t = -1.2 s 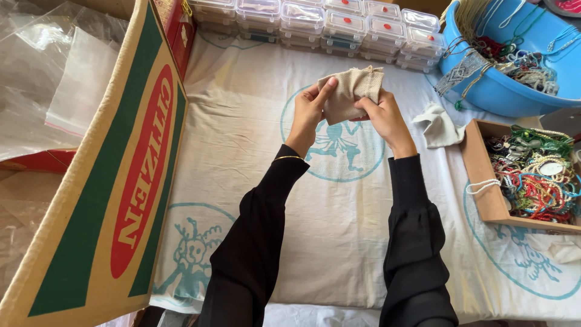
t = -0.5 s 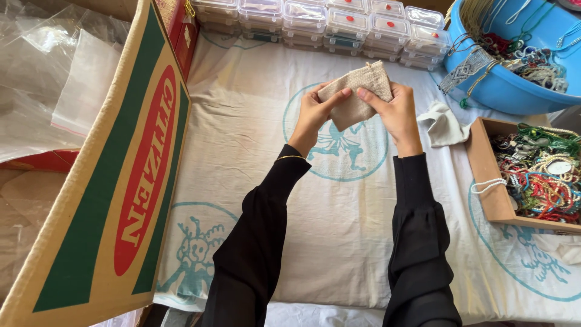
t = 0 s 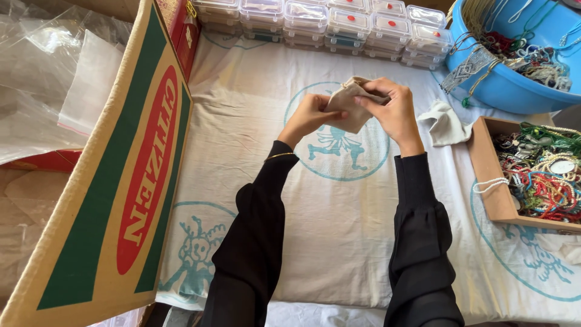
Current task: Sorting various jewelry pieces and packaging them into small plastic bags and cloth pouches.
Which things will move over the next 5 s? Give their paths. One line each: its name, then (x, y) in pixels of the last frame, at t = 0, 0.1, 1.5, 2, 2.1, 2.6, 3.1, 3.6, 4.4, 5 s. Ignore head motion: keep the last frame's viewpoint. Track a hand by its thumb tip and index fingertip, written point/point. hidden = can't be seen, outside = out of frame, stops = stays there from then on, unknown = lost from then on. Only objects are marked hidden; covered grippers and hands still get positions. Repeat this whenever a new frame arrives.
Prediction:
beige cloth drawstring pouch: (352, 104) (352, 99) (357, 88) (355, 84) (354, 84) (354, 95) (351, 97) (352, 96) (349, 111) (345, 126)
left hand: (347, 115)/(345, 107) (347, 113)/(345, 107) (342, 95)/(345, 82) (342, 90)/(342, 81) (340, 90)/(341, 83) (332, 85)/(341, 87) (337, 93)/(332, 81) (351, 104)/(347, 77) (342, 110)/(338, 91) (331, 116)/(330, 108)
right hand: (357, 97)/(362, 85) (357, 94)/(369, 73) (374, 86)/(363, 79) (364, 89)/(362, 81) (365, 89)/(364, 84) (370, 94)/(367, 90) (379, 86)/(367, 87) (367, 89)/(363, 85) (359, 96)/(361, 99) (355, 115)/(359, 112)

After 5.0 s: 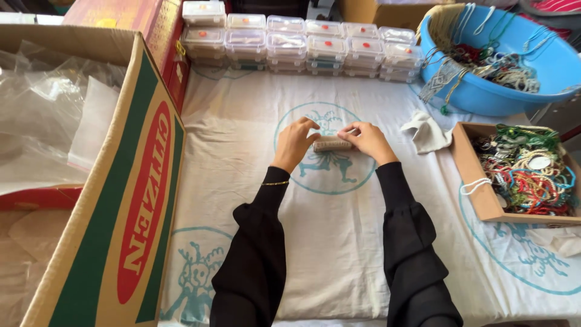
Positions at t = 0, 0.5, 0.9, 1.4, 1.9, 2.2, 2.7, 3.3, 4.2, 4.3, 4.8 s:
left hand: (318, 135)/(317, 129) (321, 137)/(321, 135) (318, 137)/(317, 135) (321, 148)/(322, 133) (316, 132)/(311, 131) (324, 147)/(321, 133) (318, 135)/(312, 122) (316, 135)/(313, 132) (314, 142)/(310, 138) (315, 142)/(310, 139) (318, 147)/(316, 139)
right hand: (341, 133)/(344, 130) (341, 136)/(335, 133) (338, 138)/(332, 134) (336, 149)/(332, 133) (333, 136)/(334, 125) (333, 136)/(332, 131) (335, 135)/(334, 132) (336, 137)/(334, 132) (329, 142)/(330, 137) (328, 144)/(330, 138) (332, 150)/(329, 140)

